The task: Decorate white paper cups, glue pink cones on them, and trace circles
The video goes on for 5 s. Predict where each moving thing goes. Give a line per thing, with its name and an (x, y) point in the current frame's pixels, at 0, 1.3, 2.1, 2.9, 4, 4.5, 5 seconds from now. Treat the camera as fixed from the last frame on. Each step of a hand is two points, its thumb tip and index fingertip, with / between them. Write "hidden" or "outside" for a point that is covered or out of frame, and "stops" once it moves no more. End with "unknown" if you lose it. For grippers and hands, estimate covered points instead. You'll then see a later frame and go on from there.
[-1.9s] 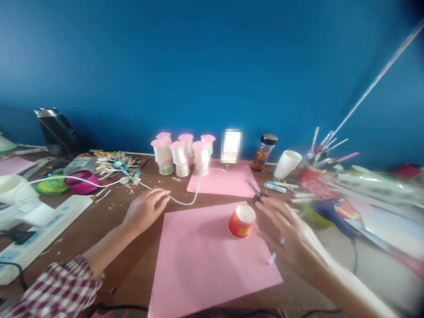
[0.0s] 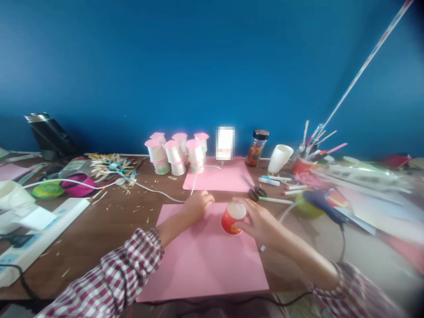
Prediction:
red paper cup: (233, 218) (234, 206) (234, 206) (234, 205) (233, 207) (232, 208) (233, 205)
left hand: (209, 201)/(212, 205) (204, 200)/(205, 205) (202, 201)/(202, 205) (202, 201)/(202, 207) (207, 203)/(204, 204) (202, 202)/(202, 203) (127, 288)/(111, 305)
right hand: (238, 222)/(233, 200) (236, 208)/(234, 192) stops

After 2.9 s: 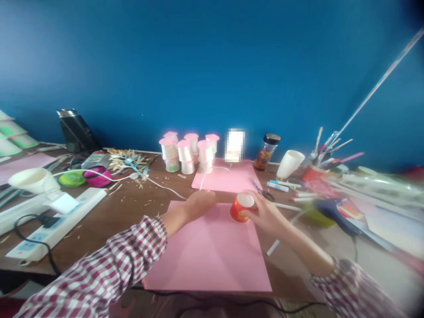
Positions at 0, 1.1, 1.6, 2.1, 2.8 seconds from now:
left hand: (209, 201)/(209, 207) (215, 203)/(212, 204) (211, 201)/(210, 202) (140, 274)/(126, 288) (243, 214)/(239, 200)
right hand: (244, 210)/(242, 194) (244, 209)/(242, 193) (242, 210)/(242, 195) (244, 210)/(242, 193) (259, 223)/(254, 207)

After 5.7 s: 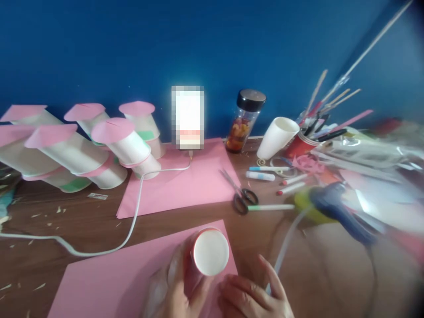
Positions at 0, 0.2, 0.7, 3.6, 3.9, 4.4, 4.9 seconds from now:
white marker with green end: (271, 208) (271, 208) (271, 208) (267, 186) (284, 180) (273, 223) (274, 228)
left hand: (205, 266)/(195, 236) (209, 265)/(198, 239) (212, 267)/(199, 247) unknown
right hand: (228, 304)/(222, 309) (224, 311)/(222, 309) outside (275, 201)/(275, 182) (289, 190)/(282, 190) (282, 244)/(276, 242) (271, 248)/(261, 252)

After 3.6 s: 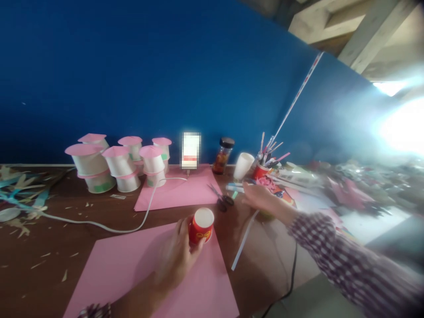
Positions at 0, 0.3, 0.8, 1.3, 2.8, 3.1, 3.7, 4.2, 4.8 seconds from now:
white marker with green end: (238, 193) (247, 187) (239, 207) (239, 208) (219, 208) (221, 209) (223, 220) (226, 235) (227, 247)
right hand: (242, 200)/(243, 189) (248, 190)/(245, 192) (240, 208)/(239, 210) (234, 208)/(230, 215) (217, 216)/(218, 218) (219, 217)/(219, 219) (223, 224)/(223, 222) (225, 236)/(227, 234) (222, 247)/(224, 246)

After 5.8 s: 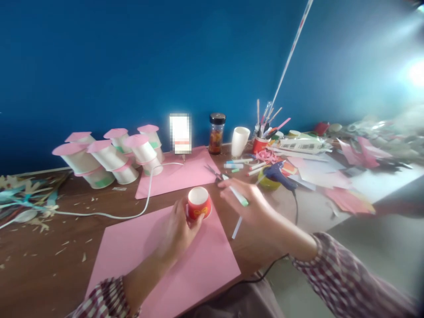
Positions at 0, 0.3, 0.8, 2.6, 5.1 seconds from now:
white marker with green end: (235, 193) (210, 182) (208, 187) (190, 155) (198, 179)
right hand: (224, 193)/(219, 188) (201, 199)/(196, 183) (202, 200)/(194, 189) (183, 158)/(184, 166) (197, 182)/(198, 184)

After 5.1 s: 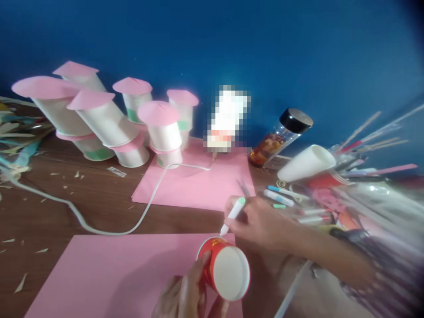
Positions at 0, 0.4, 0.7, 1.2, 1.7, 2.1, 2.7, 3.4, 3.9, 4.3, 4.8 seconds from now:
red paper cup: hidden (220, 265) (219, 263) (222, 263) (227, 277) (235, 317) (230, 309) (221, 302) (214, 292) (215, 285) (215, 285)
white marker with green end: (233, 216) (241, 220) (250, 226) (297, 252) (262, 270) (269, 279) (267, 279) hidden outside outside outside
right hand: (231, 221)/(231, 225) (238, 229)/(237, 231) (245, 235)/(245, 237) (284, 259)/(272, 248) (240, 298)/(244, 259) (239, 308)/(245, 270) (238, 302)/(241, 260) unknown

